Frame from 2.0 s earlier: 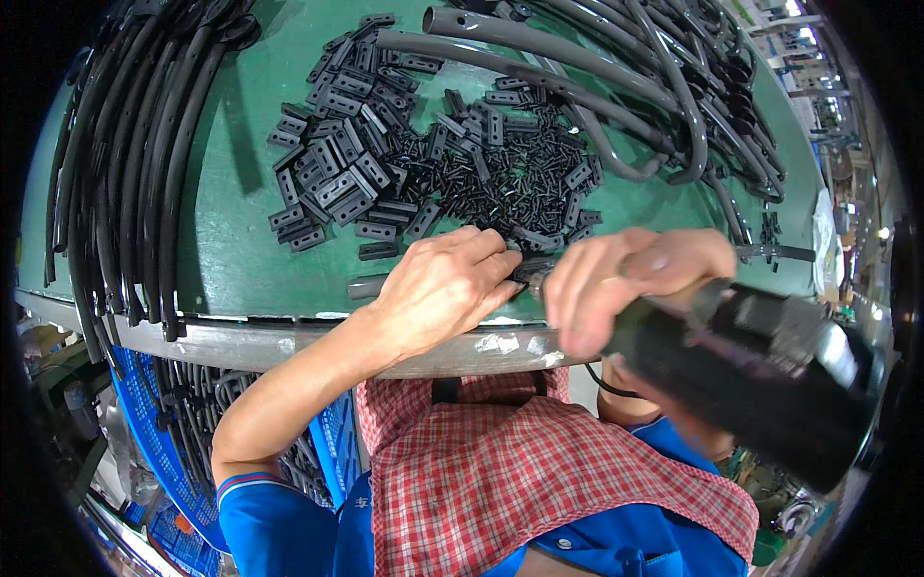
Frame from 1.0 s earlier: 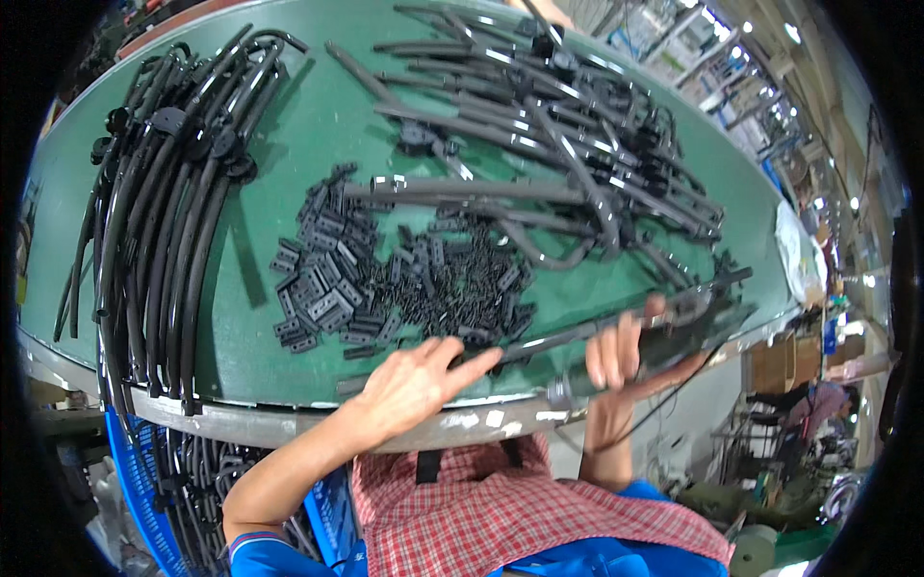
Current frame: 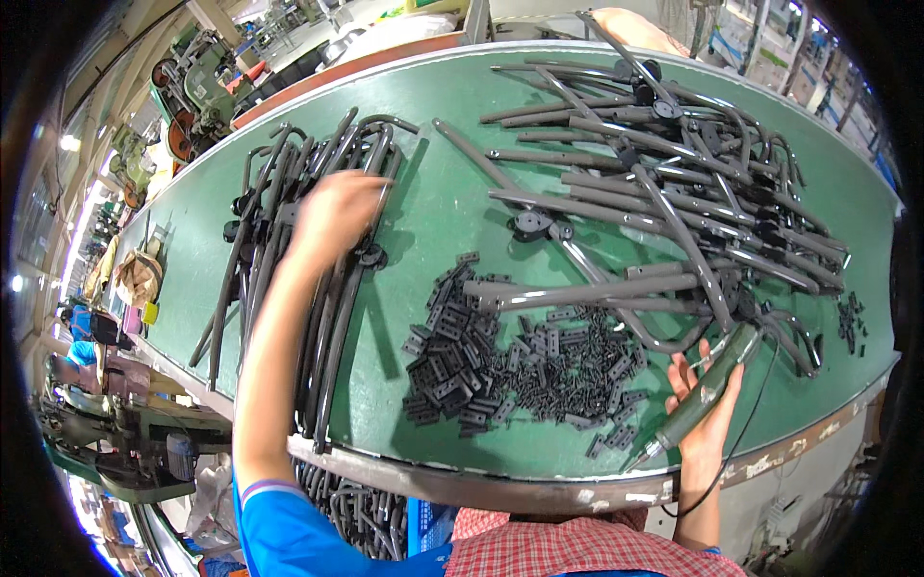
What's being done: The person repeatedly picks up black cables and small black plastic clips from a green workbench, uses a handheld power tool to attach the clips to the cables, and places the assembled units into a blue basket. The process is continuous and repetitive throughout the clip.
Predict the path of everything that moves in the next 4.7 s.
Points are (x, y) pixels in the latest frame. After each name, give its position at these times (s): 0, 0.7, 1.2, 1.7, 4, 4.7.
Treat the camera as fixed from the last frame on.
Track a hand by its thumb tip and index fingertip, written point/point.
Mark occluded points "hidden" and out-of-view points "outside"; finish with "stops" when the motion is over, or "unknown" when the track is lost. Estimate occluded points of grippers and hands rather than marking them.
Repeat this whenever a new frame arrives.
green electric screwdriver: (703, 397) (724, 455) (762, 464) (823, 463) (724, 420) (698, 425)
bent dark gray tube: (566, 248) (572, 313) (593, 460) (683, 453) (629, 442) (629, 442)
left hand: (368, 206)/(374, 187) (464, 223)/(472, 203) (403, 465)/(398, 448) (610, 473)/(604, 447) (562, 421)/(568, 424) (514, 384)/(511, 369)
right hand: (743, 365)/(703, 344) (760, 455)/(715, 398) (799, 463)/(784, 399) (851, 475)/(858, 422) (788, 433)/(761, 364) (755, 409)/(718, 372)

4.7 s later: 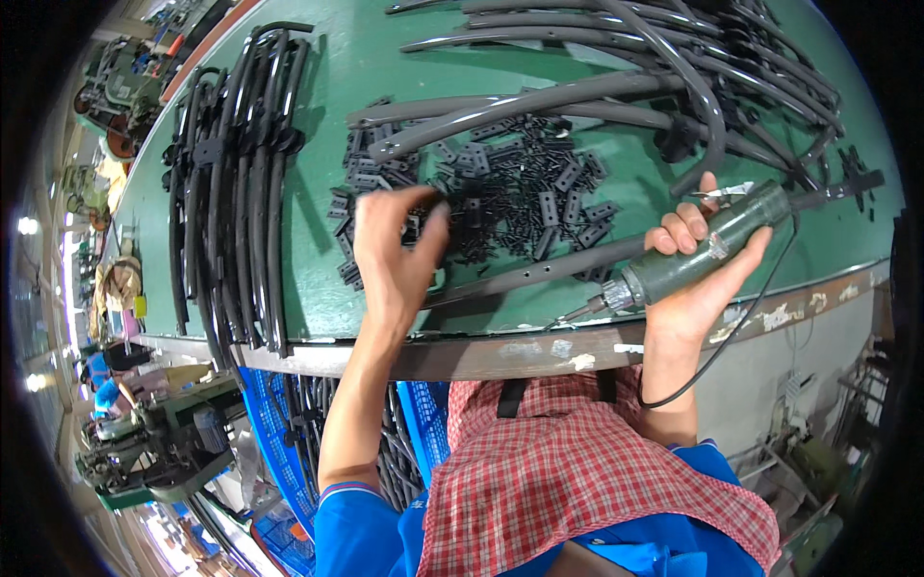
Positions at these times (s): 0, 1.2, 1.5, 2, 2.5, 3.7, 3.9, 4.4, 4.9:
green electric screwdriver: (696, 251) (620, 256) (695, 228) (666, 247) (703, 198) (723, 230) (678, 258) (617, 169) (746, 323)
bent dark gray tube: (614, 252) (526, 270) (570, 250) (529, 263) (529, 263) (529, 261) (521, 266) (494, 270) (494, 258)
left hand: (448, 217)/(437, 199) (543, 293)/(538, 269) (533, 277)/(530, 247) (528, 230)/(523, 211) (517, 239)/(514, 221) (526, 286)/(527, 252) (527, 292)/(526, 262) (532, 291)/(528, 261) (451, 306)/(470, 254)
right hand: (767, 234)/(708, 179) (686, 240)/(560, 110) (771, 203)/(671, 152) (715, 207)/(634, 188) (810, 207)/(694, 97) (838, 289)/(721, 91) (802, 373)/(639, 89) (710, 190)/(554, 78) (798, 316)/(752, 253)

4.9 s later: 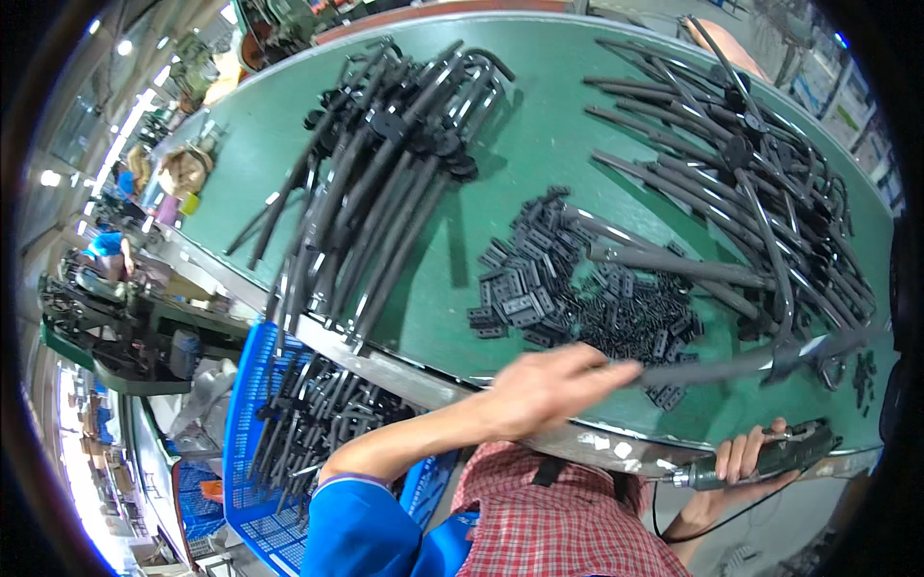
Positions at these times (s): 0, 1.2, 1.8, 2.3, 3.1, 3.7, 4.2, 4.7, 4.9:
green electric screwdriver: (758, 459) (779, 429) (794, 451) (806, 473) (813, 478) (731, 418) (734, 419) (755, 378) (775, 388)
bent dark gray tube: hidden (755, 200) (500, 175) (674, 390) (688, 383) (693, 372) stops
left hand: (574, 384)/(619, 353) (746, 207)/(743, 203) (759, 279)/(757, 268) (659, 425)/(681, 350) (634, 399)/(634, 375) (654, 374)/(655, 356) (629, 326)/(622, 319) (634, 348)/(625, 334) (608, 406)/(613, 389)
right hand: (793, 460)/(778, 412) (817, 424)/(805, 374) unknown

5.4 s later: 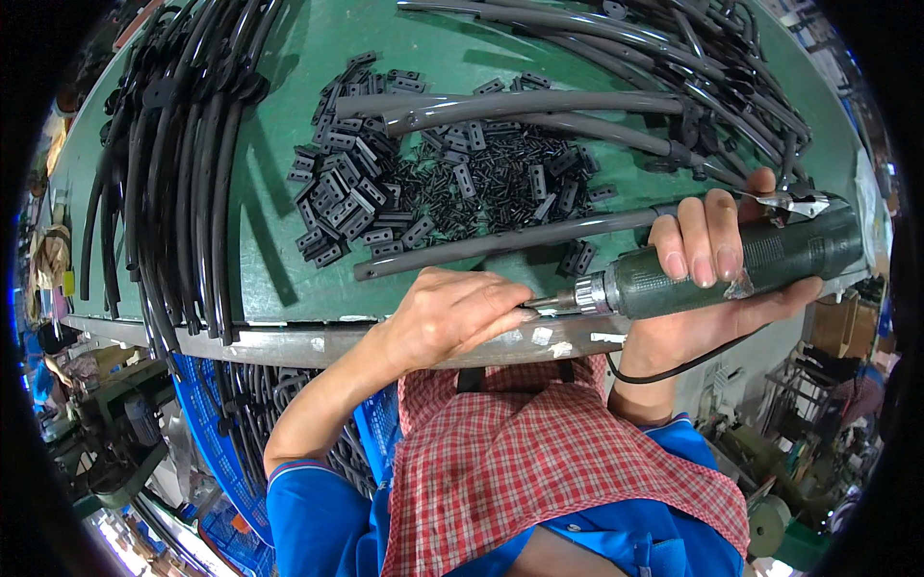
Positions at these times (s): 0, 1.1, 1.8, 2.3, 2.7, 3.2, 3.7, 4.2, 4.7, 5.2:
green electric screwdriver: (725, 263) (665, 273) (648, 275) (649, 273) (646, 274) (651, 274) (646, 275) (727, 328) (697, 282) (720, 267)
bent dark gray tube: (621, 221) (585, 256) (571, 268) (571, 268) (571, 268) (571, 268) (588, 265) (610, 259) (578, 263) (573, 266)
small black plastic clip: hidden hidden hidden hidden (293, 203) (304, 207) (527, 280) (535, 281) stops
left hand: (519, 317)/(521, 295) (481, 295)/(476, 262) (315, 211)/(311, 195) (298, 198)/(289, 205) (293, 209)/(284, 188) (298, 220)/(291, 200) (523, 296)/(519, 273) (531, 298)/(526, 274) (529, 296)/(522, 278) (531, 292)/(527, 253)
right hand: (822, 295)/(762, 149) (734, 247)/(681, 204) (713, 250)/(651, 204) (711, 249)/(647, 200) (711, 250)/(647, 201) (713, 252)/(644, 206) (710, 249)/(642, 206) (773, 440)/(762, 197) (780, 331)/(682, 174) (801, 365)/(756, 151)

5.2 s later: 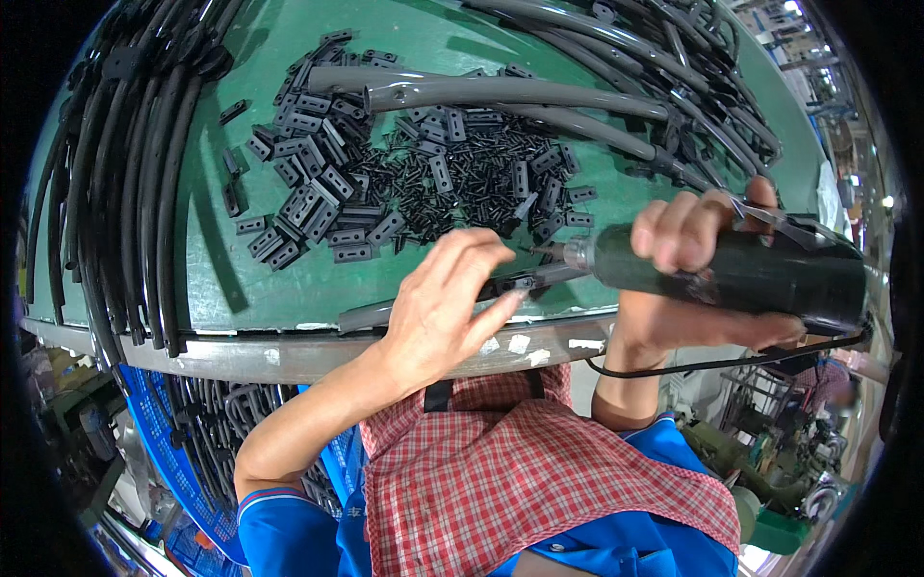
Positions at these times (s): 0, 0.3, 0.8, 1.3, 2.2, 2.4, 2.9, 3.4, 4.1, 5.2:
green electric screwdriver: (722, 270) (718, 289) (733, 290) (714, 266) (684, 280) (725, 275) (678, 287) (671, 282) (662, 280) (653, 281)
bent dark gray tube: (563, 270) (563, 270) (563, 270) (563, 270) (539, 275) (599, 262) hidden (136, 20) hidden hidden
bent dark gray tube: (606, 98) (606, 98) (606, 98) (606, 98) (606, 98) (606, 98) (606, 98) (606, 98) (673, 101) (649, 276)
left hand: (509, 295)/(507, 252) (510, 297)/(520, 270) (504, 293)/(512, 275) (507, 310)/(521, 284) (488, 306)/(489, 274) (483, 302)/(515, 261) unknown
right hand: (799, 362)/(762, 158) (814, 363)/(783, 188) (818, 355)/(782, 189) (803, 296)/(758, 186) (766, 332)/(675, 178) (794, 286)/(754, 205) (719, 275)/(694, 241) (709, 276)/(678, 247) (699, 272)/(665, 239) (707, 275)/(651, 215)

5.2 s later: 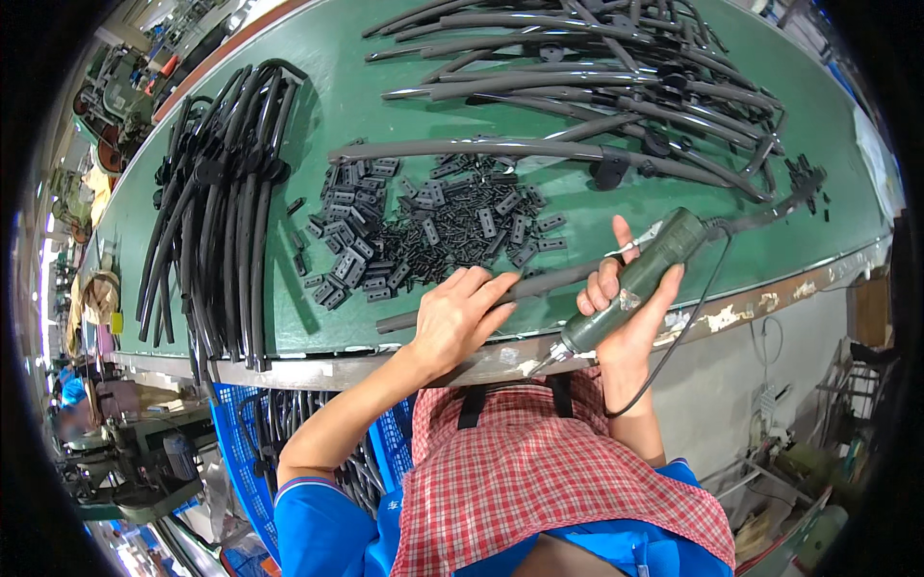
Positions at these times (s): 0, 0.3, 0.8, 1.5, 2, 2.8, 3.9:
green electric screwdriver: (632, 284) (630, 295) (633, 294) (632, 224) (631, 246) (666, 243) (633, 261)
bent dark gray tube: (580, 273) (537, 277) stops
left hand: (503, 306)/(509, 277) (468, 246)/(461, 232) (472, 245)/(466, 238) (479, 240)/(496, 237) (478, 239)/(488, 246) (472, 235)/(495, 252) (446, 231)/(444, 212)
right hand: (689, 264)/(618, 222) (683, 272)/(616, 230) (686, 272)/(618, 232) (732, 268)/(641, 125) (724, 330)/(668, 144) (744, 248)/(688, 173) (704, 244)/(644, 199)

